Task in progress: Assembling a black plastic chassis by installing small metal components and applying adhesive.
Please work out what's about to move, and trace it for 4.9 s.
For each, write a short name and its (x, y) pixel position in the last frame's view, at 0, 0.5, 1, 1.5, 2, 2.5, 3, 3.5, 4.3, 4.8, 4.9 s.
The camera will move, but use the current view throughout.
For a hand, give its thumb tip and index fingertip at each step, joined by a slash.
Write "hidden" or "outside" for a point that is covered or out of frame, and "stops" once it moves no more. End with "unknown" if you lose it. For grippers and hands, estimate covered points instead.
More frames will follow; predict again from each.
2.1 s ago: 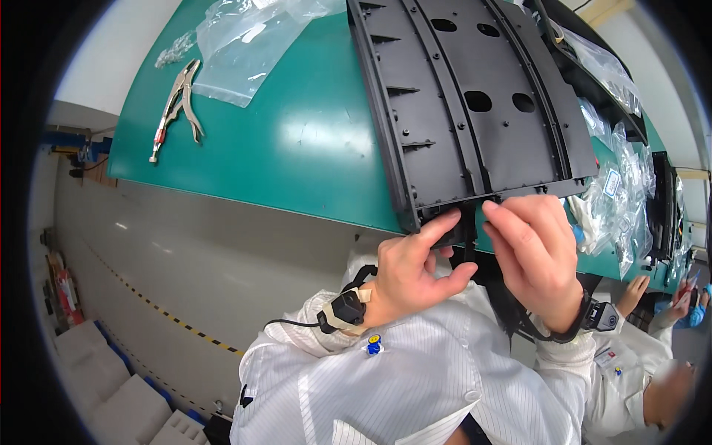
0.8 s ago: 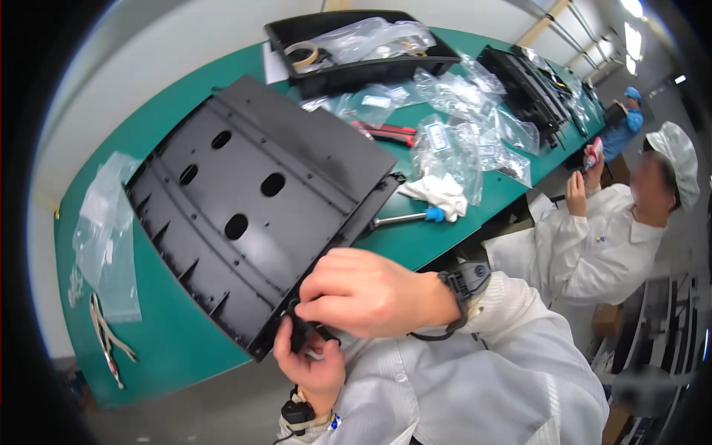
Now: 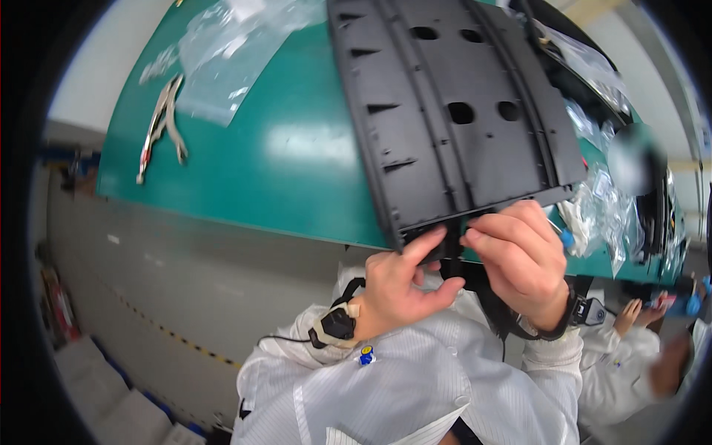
left hand: (451, 282)/(436, 227) (464, 284)/(448, 230) (470, 284)/(454, 232) stops
right hand: (484, 253)/(481, 234) (477, 240)/(474, 227) (485, 240)/(477, 225) (487, 245)/(482, 228) (485, 247)/(480, 227) (482, 244)/(473, 224) (483, 233)/(481, 220) (477, 233)/(487, 226) (477, 239)/(483, 226) stops

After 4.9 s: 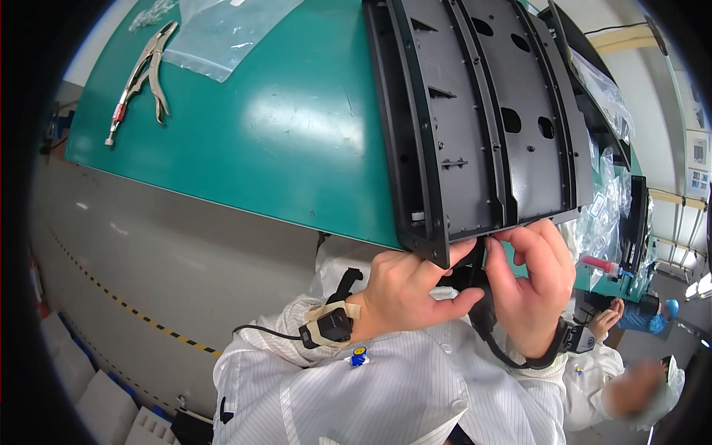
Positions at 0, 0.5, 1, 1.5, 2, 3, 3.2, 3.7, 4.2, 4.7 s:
left hand: (468, 291)/(470, 237) (470, 290)/(470, 233) (464, 291)/(470, 236) (461, 288)/(470, 232) (458, 288)/(469, 232) (451, 281)/(460, 224) (450, 282)/(458, 222) (449, 281)/(455, 221) (446, 282)/(451, 223) (442, 280)/(448, 220)
right hand: (496, 246)/(506, 235) (496, 248)/(503, 231) (500, 265)/(498, 233) (492, 248)/(496, 233) (493, 248)/(497, 232) (484, 243)/(491, 231) stops

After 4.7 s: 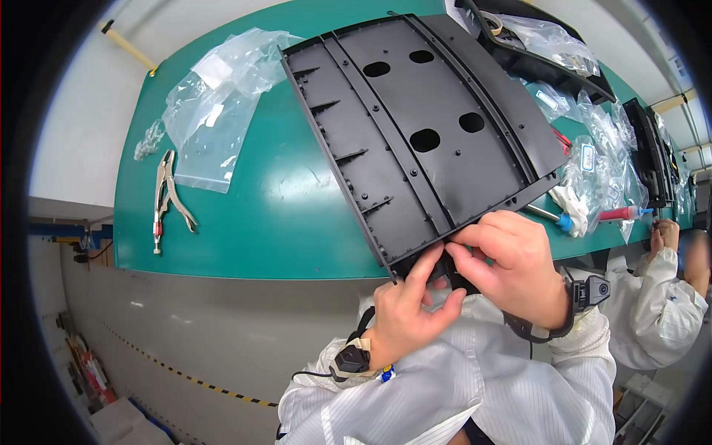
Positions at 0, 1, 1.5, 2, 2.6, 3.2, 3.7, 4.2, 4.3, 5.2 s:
left hand: (453, 292)/(433, 239) (437, 288)/(406, 235) (439, 288)/(409, 235) (428, 284)/(404, 234) (426, 281)/(399, 231) (420, 281)/(394, 230) (405, 284)/(388, 230) (406, 281)/(392, 227) (409, 280)/(396, 226) (439, 291)/(420, 239)
right hand: (460, 249)/(464, 241) (439, 258)/(445, 248) (439, 258)/(449, 250) (438, 257)/(453, 254) (443, 266)/(450, 253) (441, 261)/(445, 251) (662, 207)/(662, 197) (656, 218)/(660, 211) stops

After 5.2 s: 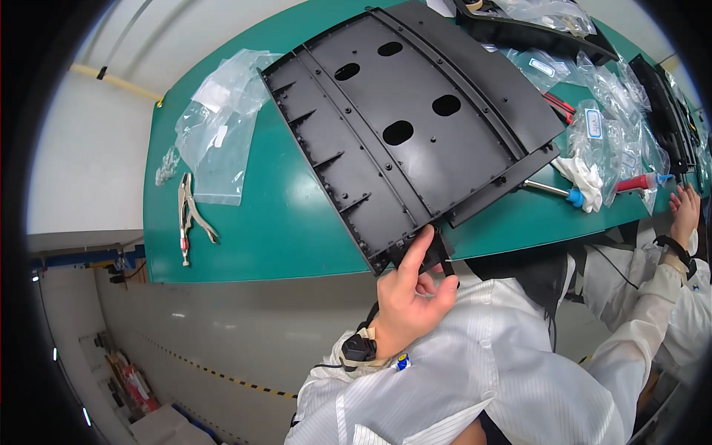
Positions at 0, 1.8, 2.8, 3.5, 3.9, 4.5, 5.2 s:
small metal hex key: hidden hidden hidden (443, 230) (445, 228) (474, 224) (442, 230)
left hand: (447, 278)/(422, 227) (450, 277)/(425, 227) (462, 275)/(436, 222) (467, 277)/(442, 223) stops
right hand: (683, 189)/(685, 181) (691, 183)/(673, 185) (460, 217)/(472, 231) (453, 227)/(470, 236) (445, 187)/(467, 234) (488, 194)/(460, 229) (437, 209)/(468, 227)

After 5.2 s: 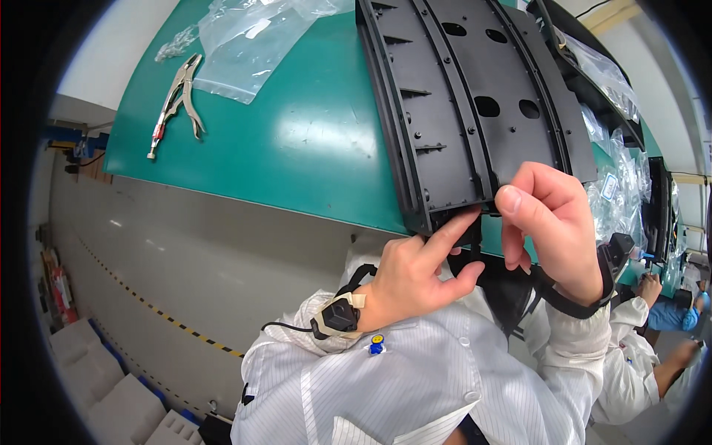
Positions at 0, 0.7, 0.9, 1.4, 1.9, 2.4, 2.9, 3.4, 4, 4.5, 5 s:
small metal hex key: (493, 215) (500, 224) (517, 220) (509, 218) (500, 211) (517, 203) (501, 207) (523, 209) (515, 209) (508, 209) (486, 207)
right hand: (502, 193)/(513, 221) (546, 200)/(511, 235) (551, 198)/(505, 219) (507, 242)/(510, 206) (518, 167)/(523, 206) (554, 178)/(511, 183) (525, 198)/(526, 189) (534, 222)/(507, 208) (488, 198)/(509, 214) (526, 175)/(498, 183) (503, 203)/(530, 223)

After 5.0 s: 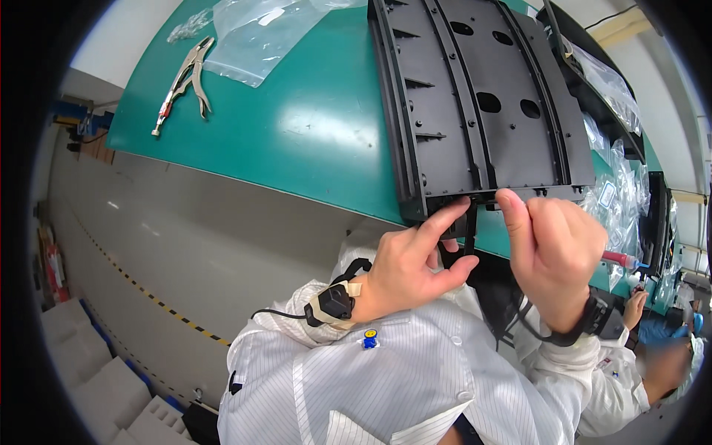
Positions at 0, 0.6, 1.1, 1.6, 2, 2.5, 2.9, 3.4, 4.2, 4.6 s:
small metal hex key: (487, 202) (512, 216) (515, 219) (499, 217) (509, 203) (507, 201) (506, 200) (521, 228) (489, 201) (488, 204)
right hand: (503, 199)/(529, 221) (522, 219)/(489, 219) (523, 243)/(501, 217) (483, 236)/(486, 216) (484, 208)/(492, 196) (494, 184)/(498, 185) (503, 207)/(499, 196) (537, 232)/(526, 191) (517, 224)/(515, 196) (512, 238)/(509, 204)

